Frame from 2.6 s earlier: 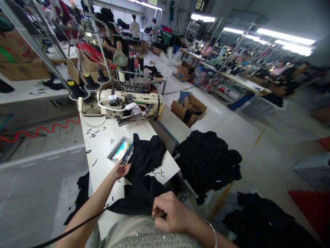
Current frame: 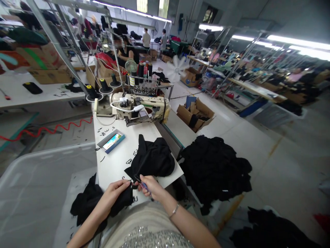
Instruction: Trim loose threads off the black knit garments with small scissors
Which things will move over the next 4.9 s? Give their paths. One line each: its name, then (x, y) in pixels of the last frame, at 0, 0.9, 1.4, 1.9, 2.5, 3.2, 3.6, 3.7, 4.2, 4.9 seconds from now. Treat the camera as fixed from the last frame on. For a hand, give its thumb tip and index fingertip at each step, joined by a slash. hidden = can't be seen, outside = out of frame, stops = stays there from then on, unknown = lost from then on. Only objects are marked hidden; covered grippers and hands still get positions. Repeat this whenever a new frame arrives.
small scissors: (143, 184) (138, 182) (136, 182) (180, 158) (199, 112) (142, 185) (140, 178) (139, 177) (137, 186) hidden
black knit garment: (118, 198) (118, 202) (121, 197) (141, 165) (154, 152) (148, 158) stops
black knit garment: hidden hidden hidden hidden (92, 195) (118, 207) (121, 207) (121, 208) (118, 206) (115, 171)
left hand: (131, 182)/(133, 186) (132, 181)/(133, 183) (127, 175)/(128, 176) (124, 156)/(127, 155) (121, 178)/(118, 188) (130, 181)/(131, 187) (134, 183)/(133, 186) (134, 183)/(134, 186) (132, 181)/(133, 184) (90, 148)/(90, 150)
right hand: (140, 172)/(137, 184) (138, 178)/(136, 185) (133, 179)/(133, 183) (169, 155)/(170, 153) (189, 113)/(190, 110) (139, 177)/(137, 185) (139, 170)/(136, 176) (137, 170)/(135, 176) (136, 182)/(134, 187) (124, 176)/(123, 173)

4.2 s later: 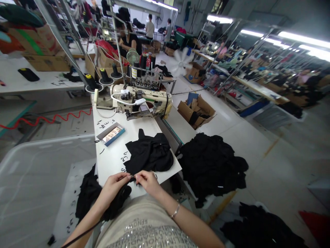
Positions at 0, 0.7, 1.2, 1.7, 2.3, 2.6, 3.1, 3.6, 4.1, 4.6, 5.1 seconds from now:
small scissors: (137, 180) hidden hidden hidden (145, 180) (145, 179) (146, 167) (145, 171) (142, 177) hidden hidden
black knit garment: (118, 198) (114, 168) (155, 154) (149, 152) stops
black knit garment: hidden hidden (100, 184) (120, 191) (123, 191) (121, 191) (123, 190) (122, 191) (120, 192) (119, 188) (93, 157)
left hand: (133, 176)/(133, 178) (92, 141)/(91, 143) (131, 170)/(130, 172) (131, 170)/(133, 177) (132, 175)/(134, 177) (130, 175)/(132, 179) (138, 175)/(140, 177) (136, 173)/(139, 173) (134, 172)/(136, 172) (123, 160)/(125, 159) unknown
right hand: (136, 176)/(134, 181) (125, 170)/(123, 167) (182, 135)/(173, 131) (156, 153)/(153, 157) (142, 170)/(138, 177) (142, 170)/(138, 177) (144, 162)/(142, 167) (144, 164)/(141, 169) (139, 172)/(140, 179) (135, 170)/(134, 172) (134, 161)/(127, 157)

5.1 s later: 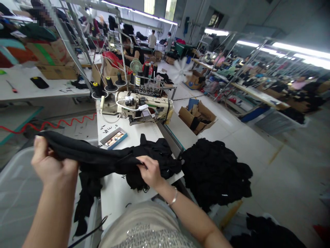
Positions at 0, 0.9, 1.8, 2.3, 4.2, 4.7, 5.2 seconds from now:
small scissors: hidden (146, 171) (137, 177) (133, 180) hidden (143, 173) (137, 176)
black knit garment: (101, 158) (153, 158) (151, 157) (151, 157) hidden hidden hidden
black knit garment: hidden (102, 190) (97, 192) (97, 192) (153, 155) stops
right hand: (138, 164)/(132, 160) (145, 164)/(143, 168) (133, 168)/(132, 172) (131, 175)/(131, 180) (148, 157)/(146, 158) (140, 165)/(136, 170) (136, 170)/(136, 176)

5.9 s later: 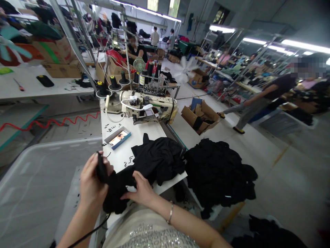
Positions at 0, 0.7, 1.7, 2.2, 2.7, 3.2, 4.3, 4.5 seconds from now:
small scissors: hidden hidden hidden (142, 170) (141, 169) (132, 180) (129, 180) (129, 176)
black knit garment: (114, 186) (173, 154) (157, 155) stops
left hand: (102, 157)/(103, 154) (136, 183)/(131, 189) (133, 173)/(132, 180) (130, 179)/(130, 184) (128, 181)/(128, 185) (125, 179)/(126, 179) (126, 181)/(127, 181) (121, 175)/(122, 174)
right hand: (122, 197)/(128, 176) (210, 127)/(204, 122) unknown

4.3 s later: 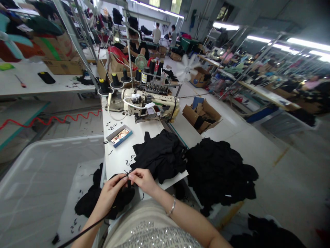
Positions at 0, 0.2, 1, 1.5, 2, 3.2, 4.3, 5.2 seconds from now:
small scissors: (132, 178) (131, 174) (160, 171) (174, 128) (144, 174) (141, 167) hidden hidden
black knit garment: (121, 197) (121, 193) (137, 176) (157, 155) (160, 155) (160, 155) (160, 155) hidden
black knit garment: hidden hidden hidden (115, 188) (122, 194) (121, 197) (104, 160) (213, 124)
left hand: (129, 179)/(130, 179) (124, 173)/(125, 172) (109, 159)/(118, 161) (118, 172)/(121, 170) (132, 174)/(134, 177) (134, 177)/(136, 180) (78, 122)/(82, 116) (132, 181)/(130, 182)
right hand: (130, 175)/(129, 180) (130, 174)/(128, 177) (161, 157)/(149, 156) (171, 128)/(169, 126) (143, 167)/(141, 174) (139, 162)/(138, 168) (121, 184)/(129, 165) unknown

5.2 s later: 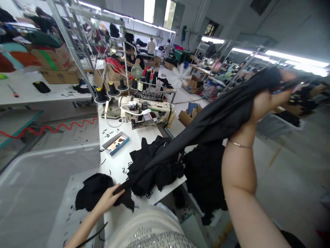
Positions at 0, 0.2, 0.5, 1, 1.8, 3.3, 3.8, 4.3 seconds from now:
small scissors: hidden (220, 93) (174, 122) (141, 176) (132, 173) hidden (140, 148) (160, 144)
black knit garment: (206, 127) (179, 132) (156, 152) (152, 154) stops
black knit garment: (106, 189) (108, 192) (124, 199) (128, 197) (126, 201) (111, 152) (118, 112) (112, 145)
left hand: (129, 188)/(128, 190) (108, 182)/(111, 176) (130, 185)/(132, 180) (131, 186)/(134, 186) (129, 187)/(130, 190) (96, 118)/(99, 114) (74, 68)/(103, 53) (76, 114)/(83, 116)

